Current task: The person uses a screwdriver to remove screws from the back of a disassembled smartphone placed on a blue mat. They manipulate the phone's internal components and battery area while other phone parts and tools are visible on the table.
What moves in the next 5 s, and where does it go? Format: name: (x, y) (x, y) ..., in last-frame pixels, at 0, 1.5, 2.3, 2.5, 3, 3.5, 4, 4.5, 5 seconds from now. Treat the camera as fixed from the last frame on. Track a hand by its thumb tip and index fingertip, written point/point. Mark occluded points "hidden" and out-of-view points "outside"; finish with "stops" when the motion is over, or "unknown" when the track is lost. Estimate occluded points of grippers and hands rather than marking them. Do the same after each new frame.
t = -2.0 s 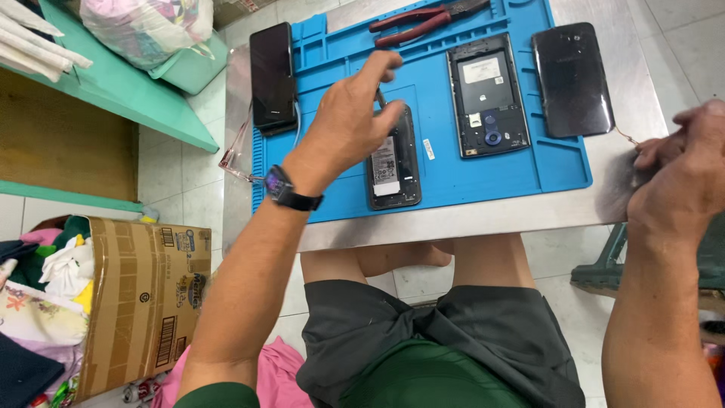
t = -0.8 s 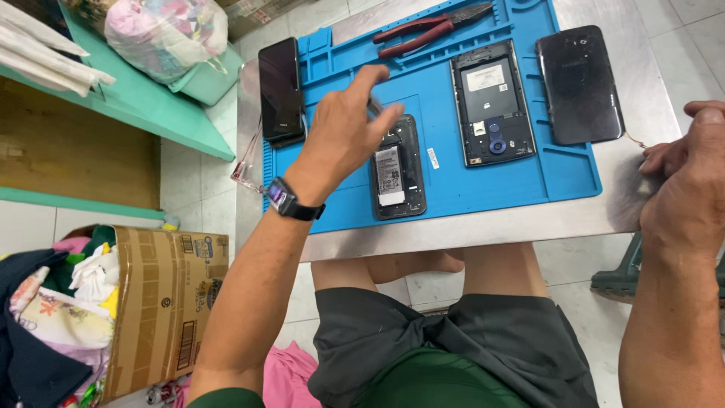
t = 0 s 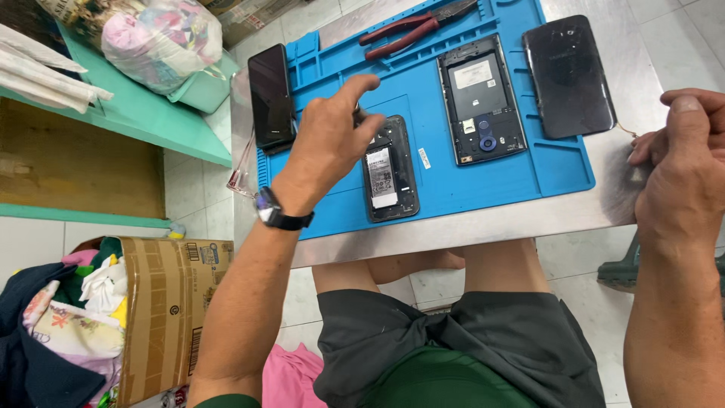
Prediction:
small brass precision screwdriver: (359, 116) (350, 113) (331, 69) (335, 75) (350, 89) (359, 96) (332, 103) (287, 194) (338, 183)
left hand: (380, 120)/(377, 82) (374, 105)/(364, 105) (327, 49)/(323, 55) (333, 63)/(329, 66) (361, 86)/(355, 89) (364, 102)/(362, 100) (333, 109)/(331, 101) (289, 200)/(285, 187) (345, 186)/(336, 163)
right hand: (689, 103)/(665, 102) (685, 103)/(667, 105) (693, 106)/(673, 106) (690, 108)/(669, 106) (430, 77)/(423, 57) (390, 74)/(383, 67) (395, 70)/(389, 82) (492, 31)/(473, 19) (631, 132)/(626, 132)

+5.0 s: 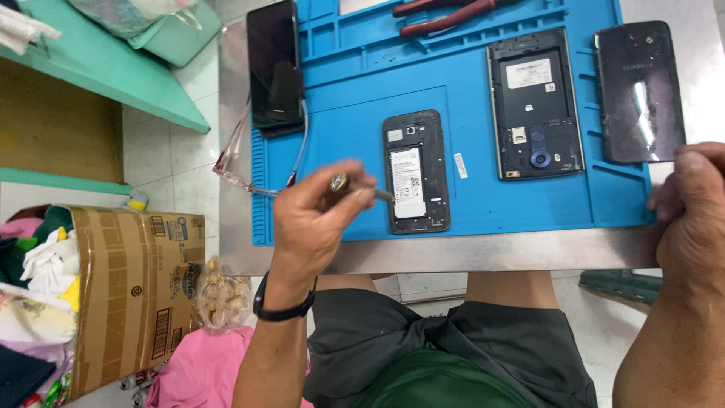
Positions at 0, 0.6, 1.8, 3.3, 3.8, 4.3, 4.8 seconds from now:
small brass precision screwdriver: (362, 189) (395, 127) (408, 121) (395, 93) (394, 163) (411, 159) (420, 159)
left hand: (370, 194)/(362, 165) (411, 140)/(407, 110) (423, 134)/(423, 104) (367, 90)/(381, 90) (399, 166)/(406, 164) (405, 160)/(407, 158) (411, 158)/(412, 157)

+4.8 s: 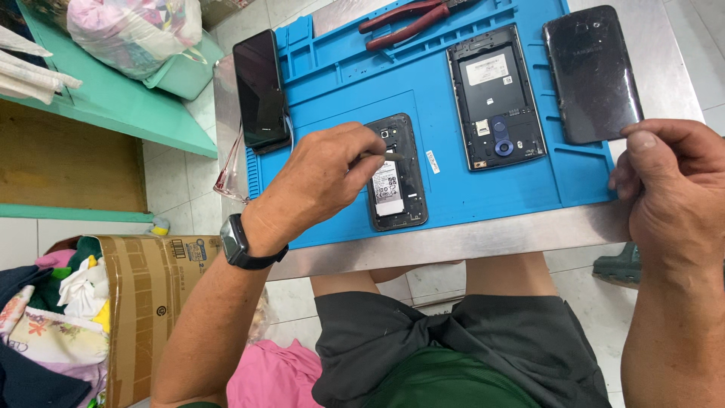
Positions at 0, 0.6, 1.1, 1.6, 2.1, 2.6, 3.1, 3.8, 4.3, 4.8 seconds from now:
small brass precision screwdriver: (387, 156) (405, 149) hidden hidden hidden hidden hidden hidden hidden hidden
left hand: (378, 156)/(380, 155) (391, 145)/(380, 162) (404, 150)/(389, 158) (420, 133)/(411, 117) (409, 156)/(442, 105) (398, 140)/(418, 120) (426, 128)/(408, 102) (411, 133)/(410, 111) (432, 118)/(401, 111) (398, 147)/(414, 109)
right hand: (636, 133)/(630, 133) (640, 132)/(631, 131) (636, 131)/(628, 129) (639, 132)/(633, 130) (640, 132)/(634, 131) (648, 128)/(638, 127) (644, 125)/(635, 127) (433, 161)/(431, 151) (441, 162)/(440, 160) (429, 167)/(445, 159)

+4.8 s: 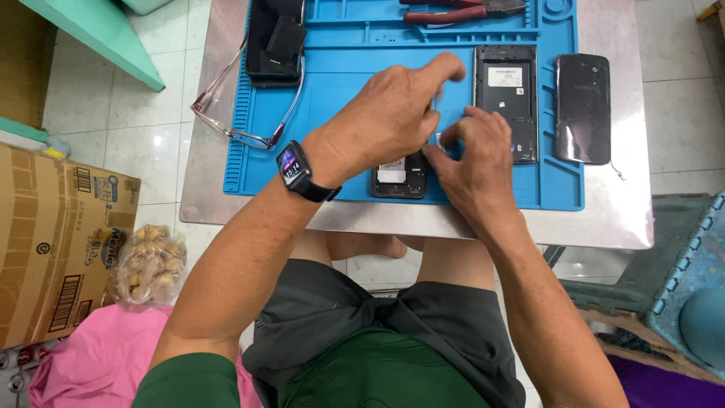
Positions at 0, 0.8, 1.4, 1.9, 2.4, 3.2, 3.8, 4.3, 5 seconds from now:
small brass precision screwdriver: hidden hidden (400, 84) (400, 104) (402, 104) (403, 103) (403, 98) (371, 11) (363, 3)
left hand: (421, 115)/(453, 82) (436, 105)/(435, 89) (422, 83)/(420, 63) (417, 101)/(423, 80) (419, 99)/(422, 80) (417, 99)/(426, 77) (420, 94)/(427, 74) outside outside
right hand: (428, 148)/(447, 144) (428, 125)/(425, 124) (441, 126)/(435, 127) (441, 128)/(433, 130) (433, 135)/(429, 131) (435, 136)/(430, 131) (435, 134)/(430, 131) (435, 98)/(433, 86) (402, 32)/(408, 47)

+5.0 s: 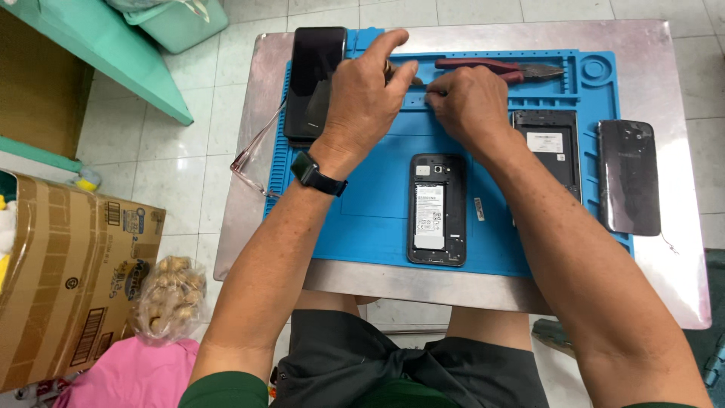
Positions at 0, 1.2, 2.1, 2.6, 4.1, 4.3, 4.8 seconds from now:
small brass precision screwdriver: (404, 77) (340, 235) (428, 214) hidden hidden hidden (449, 204)
left hand: (413, 64)/(408, 36) (328, 231)/(319, 207) (429, 209)/(435, 176) (453, 204)/(474, 185) (478, 205)/(473, 183) (464, 214)/(486, 184) (468, 208)/(472, 169)
right hand: (436, 92)/(442, 106) (486, 227)/(482, 224) (449, 266)/(471, 226) stops

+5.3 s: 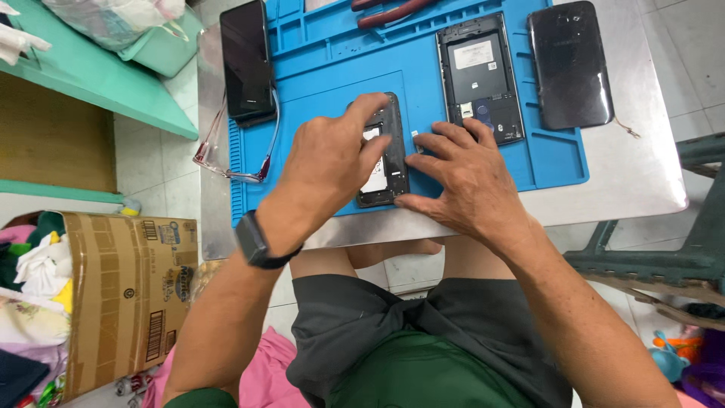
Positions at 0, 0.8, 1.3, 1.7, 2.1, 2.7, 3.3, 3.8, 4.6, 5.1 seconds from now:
small brass precision screwdriver: (366, 137) (362, 133) (359, 142) (355, 141) (356, 140) (318, 32) (329, 35) (265, 19) (297, 187) (297, 184)
left hand: (386, 141)/(384, 102) (396, 126)/(377, 89) (372, 131)/(368, 100) (363, 127)/(357, 104) (363, 126)/(357, 100) (322, 11)/outside (341, 22)/outside outside (285, 174)/(269, 158) (293, 183)/(276, 164)
right hand: (398, 201)/(409, 162) (401, 200)/(409, 161) (400, 198)/(410, 161) (400, 196)/(411, 160) (401, 196)/(412, 160) (417, 145)/(412, 131) (364, 38)/(368, 43) (386, 44)/(388, 61) (426, 122)/(435, 114) (429, 173)/(434, 172)

